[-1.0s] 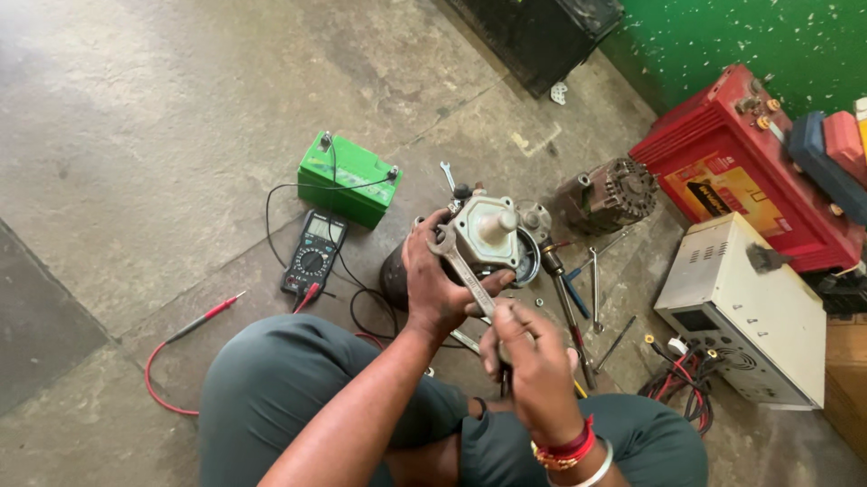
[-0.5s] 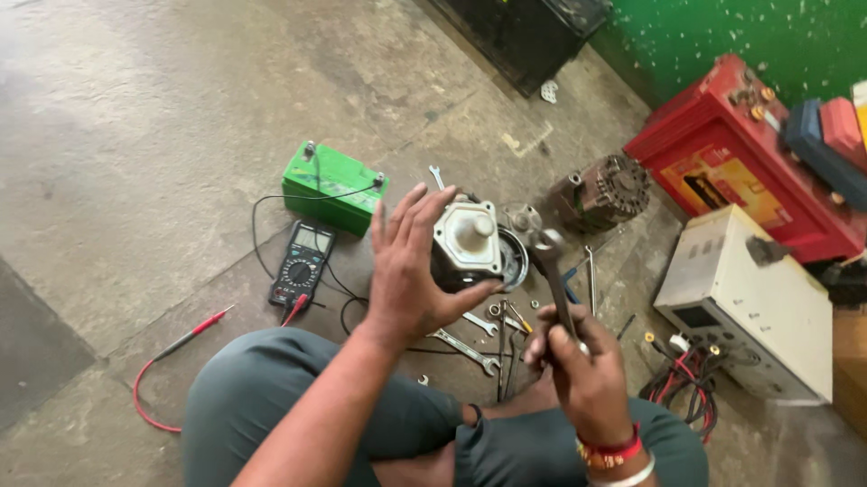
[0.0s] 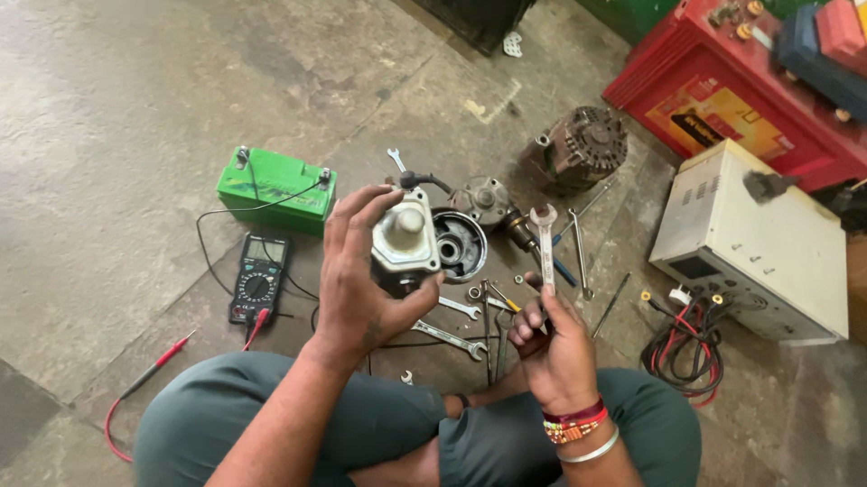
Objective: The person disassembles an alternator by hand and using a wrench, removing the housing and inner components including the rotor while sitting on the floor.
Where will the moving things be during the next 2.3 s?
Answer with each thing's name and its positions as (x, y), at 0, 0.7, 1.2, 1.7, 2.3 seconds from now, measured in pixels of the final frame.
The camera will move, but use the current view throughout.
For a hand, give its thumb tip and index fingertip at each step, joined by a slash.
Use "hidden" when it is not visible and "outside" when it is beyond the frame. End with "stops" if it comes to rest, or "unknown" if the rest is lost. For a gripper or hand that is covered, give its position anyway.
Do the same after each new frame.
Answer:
steel open-end wrench: (546, 265) (504, 288) (476, 296) (481, 303) (478, 309)
right hand: (551, 289)/(528, 279) (527, 296)/(486, 304) (512, 310)/(465, 320) (510, 324)/(469, 331) (500, 327)/(466, 334)

